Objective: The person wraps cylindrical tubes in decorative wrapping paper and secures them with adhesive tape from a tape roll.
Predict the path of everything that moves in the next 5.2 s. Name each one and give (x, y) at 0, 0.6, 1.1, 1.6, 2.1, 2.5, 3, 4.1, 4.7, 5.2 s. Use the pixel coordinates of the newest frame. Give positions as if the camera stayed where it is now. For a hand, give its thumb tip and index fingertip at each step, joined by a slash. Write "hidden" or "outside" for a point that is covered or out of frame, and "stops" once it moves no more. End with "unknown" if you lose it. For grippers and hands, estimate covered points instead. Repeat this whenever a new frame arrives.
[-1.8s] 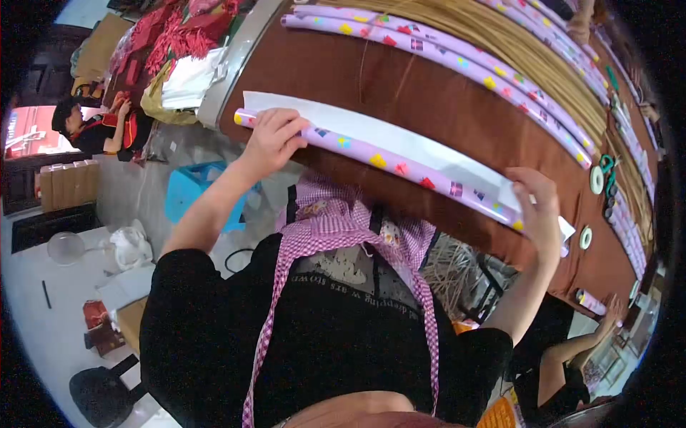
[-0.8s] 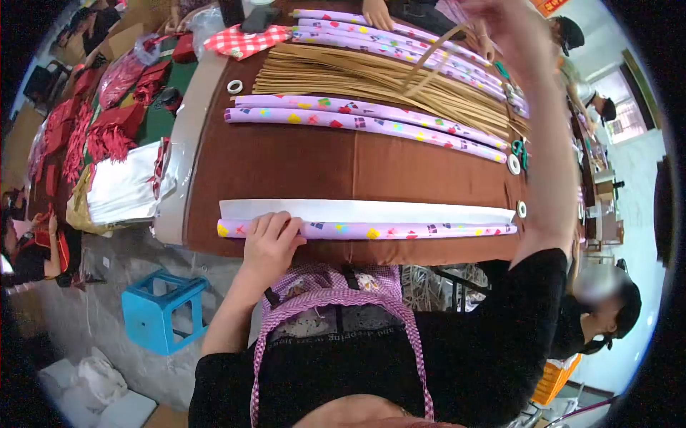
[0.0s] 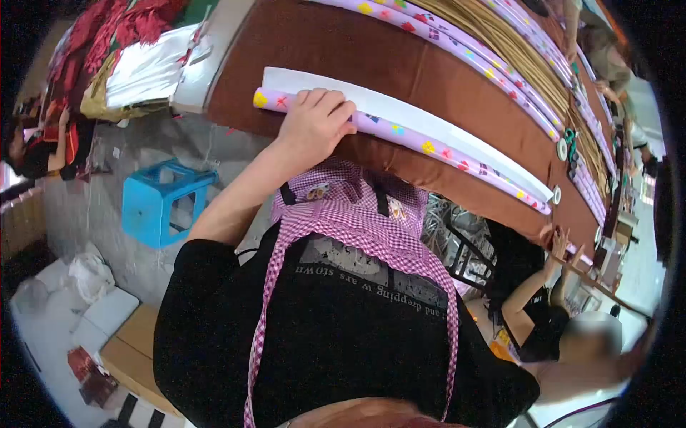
purple patterned wrapping paper roll: (420, 142) (409, 134) (419, 137) (414, 131) (402, 126) (408, 128) (404, 127) (410, 129) stops
long tan paper strip: (499, 75) (437, 154) (430, 120) (422, 117) (425, 113) (402, 92) (397, 89) (402, 94) stops
left hand: (349, 130)/(351, 112) (347, 130)/(351, 108) (365, 127)/(363, 111) (354, 125)/(349, 109) (294, 107)/(293, 95) (296, 109)/(293, 94) (288, 89)/(285, 79) (278, 82)/(274, 81) stops
right hand: (651, 264)/(652, 257) (456, 78)/(440, 83) (355, 67)/(347, 64) (353, 71)/(348, 68) (350, 63)/(345, 60) (338, 87)/(337, 84) (338, 88)/(337, 85) (341, 88)/(334, 86) stops

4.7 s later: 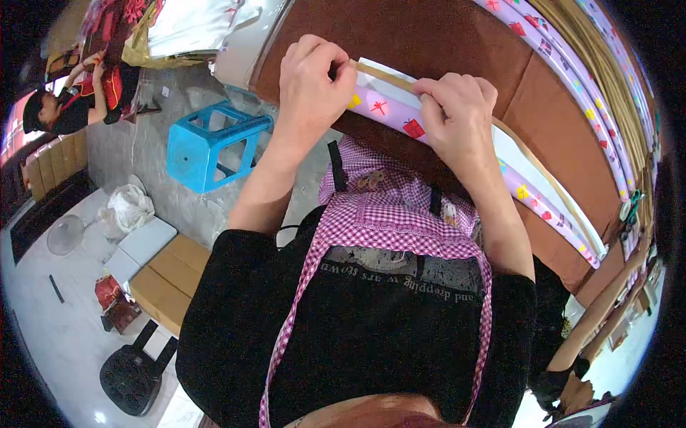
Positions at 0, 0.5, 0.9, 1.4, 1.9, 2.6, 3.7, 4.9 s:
purple patterned wrapping paper roll: (499, 173) (502, 173) (503, 173) (505, 176) (508, 180) (504, 174) (518, 186) (513, 179)
long tan paper strip: (501, 126) (503, 129) (502, 128) (505, 131) (514, 140) (511, 147) (527, 165) (518, 154)
left hand: (348, 65)/(342, 64) (349, 66)/(341, 67) (344, 61)/(334, 63) (358, 85)/(359, 65) (386, 109)/(384, 83) (400, 125)/(408, 101) (391, 124)/(404, 100) (406, 125)/(418, 97)
right hand: (430, 95)/(422, 89) (431, 97)/(422, 90) (432, 97)/(422, 91) (432, 96)/(423, 89) (430, 97)/(422, 92) (495, 145)/(483, 123) (570, 210)/(568, 200) (566, 199)/(564, 194)

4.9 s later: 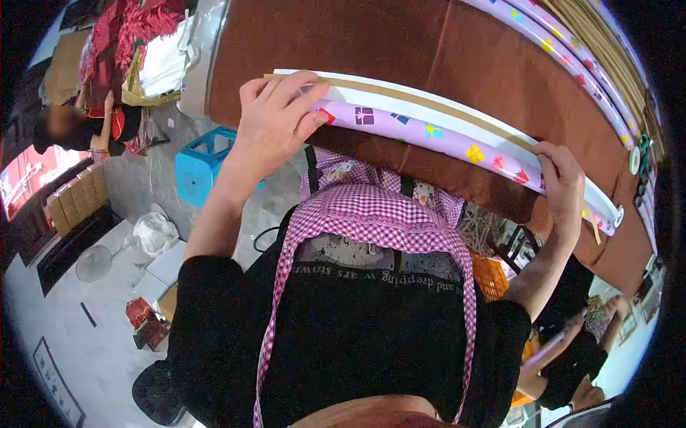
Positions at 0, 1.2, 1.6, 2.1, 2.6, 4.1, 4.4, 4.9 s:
purple patterned wrapping paper roll: (456, 141) (470, 151) (499, 162) (528, 177) (536, 182) (534, 179) (533, 179) (506, 184)
long tan paper strip: (456, 112) (483, 127) (519, 144) (545, 161) (554, 165) (547, 160) (544, 156) (521, 162)
left hand: (318, 115)/(321, 87) (411, 144)/(429, 109) (485, 167)/(500, 141) (512, 187)/(530, 156) (513, 187)/(529, 151) (511, 192)/(530, 153) (511, 192)/(533, 156) (477, 182)/(503, 155)
right hand: (546, 155)/(542, 149) (546, 156)/(544, 146) (545, 156)/(541, 148) (543, 161)/(538, 153) (548, 172)/(545, 162) (593, 192)/(589, 188) (593, 190)/(590, 184) (573, 202)/(570, 197)

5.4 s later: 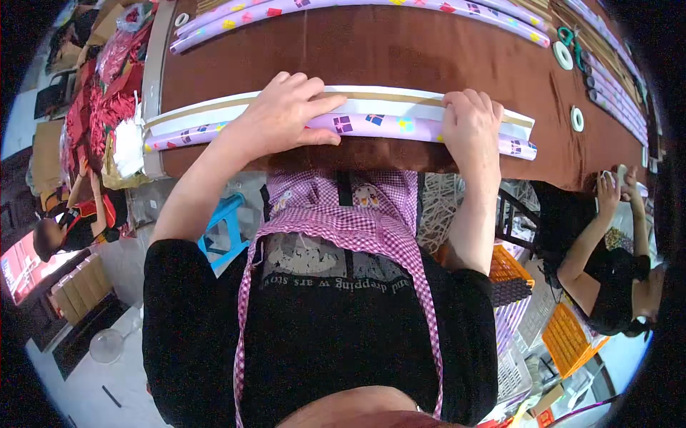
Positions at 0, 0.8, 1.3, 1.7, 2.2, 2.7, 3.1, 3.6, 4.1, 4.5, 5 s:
purple patterned wrapping paper roll: (348, 125) (359, 110) (354, 111) (357, 112) (366, 111) (366, 113) (366, 115) (361, 113) (369, 110) (376, 105) (384, 105)
long tan paper strip: (348, 96) (370, 85) (371, 83) (374, 83) (381, 84) (382, 85) (378, 85) (386, 86) (490, 100) (502, 100) (517, 105)
left hand: (331, 142)/(341, 101) (381, 122)/(388, 84) (377, 122)/(388, 83) (377, 125)/(389, 84) (376, 126)/(392, 85) (376, 128)/(392, 83) (378, 125)/(392, 82) (405, 111)/(427, 88) (477, 116)/(490, 100) (498, 120)/(508, 105) (499, 116)/(509, 103)
right hand: (455, 106)/(452, 105) (420, 92)/(422, 89) (468, 100)/(461, 94) (505, 95)/(496, 89) (526, 116)/(520, 108) (522, 108)/(517, 104) (520, 106)/(515, 103) (522, 110)/(519, 107) (522, 109)/(519, 108) (523, 112)/(523, 107) (534, 116)/(540, 107)

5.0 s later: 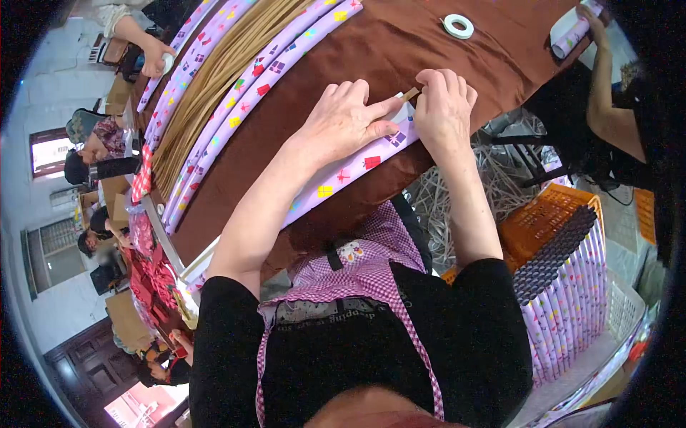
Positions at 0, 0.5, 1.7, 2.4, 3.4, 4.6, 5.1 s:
purple patterned wrapping paper roll: (302, 203) (288, 215) (253, 241) (253, 235) (249, 232) (252, 233) (254, 223)
long tan paper strip: (407, 95) (283, 190) (244, 226) (247, 224) (246, 223) hidden (372, 113)
left hand: (391, 130)/(395, 104) (362, 95)/(353, 78) (247, 246)/(238, 245) (248, 247)/(236, 244) (239, 239)/(233, 242) (250, 246)/(239, 240) (254, 239)/(245, 224)
right hand: (426, 90)/(422, 76) (435, 86)/(434, 73) (251, 205)/(245, 198) (256, 202)/(257, 197) (255, 204)/(259, 200) (274, 224)/(253, 223) (270, 227)/(255, 221)

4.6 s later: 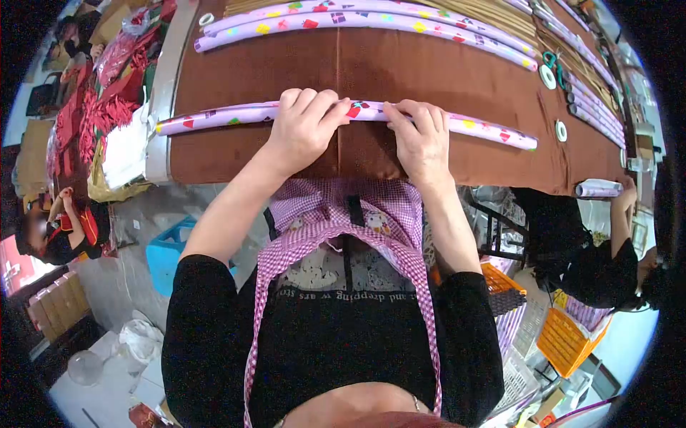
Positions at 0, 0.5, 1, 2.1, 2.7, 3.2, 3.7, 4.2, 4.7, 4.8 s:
purple patterned wrapping paper roll: (356, 111) (370, 105) (373, 105) (394, 109) (399, 110) (386, 110) (388, 108) (402, 110) (405, 110) (395, 111)
left hand: (345, 122)/(347, 105) (349, 119)/(367, 97) (346, 122)/(364, 103) stops
right hand: (394, 124)/(387, 104) (390, 122)/(384, 104) (373, 130)/(403, 79) (518, 117)/(559, 141) (525, 123)/(552, 136) (543, 134)/(555, 141) (432, 92)/(491, 75) (446, 113)/(491, 93) (484, 124)/(525, 131) (490, 135)/(529, 139)

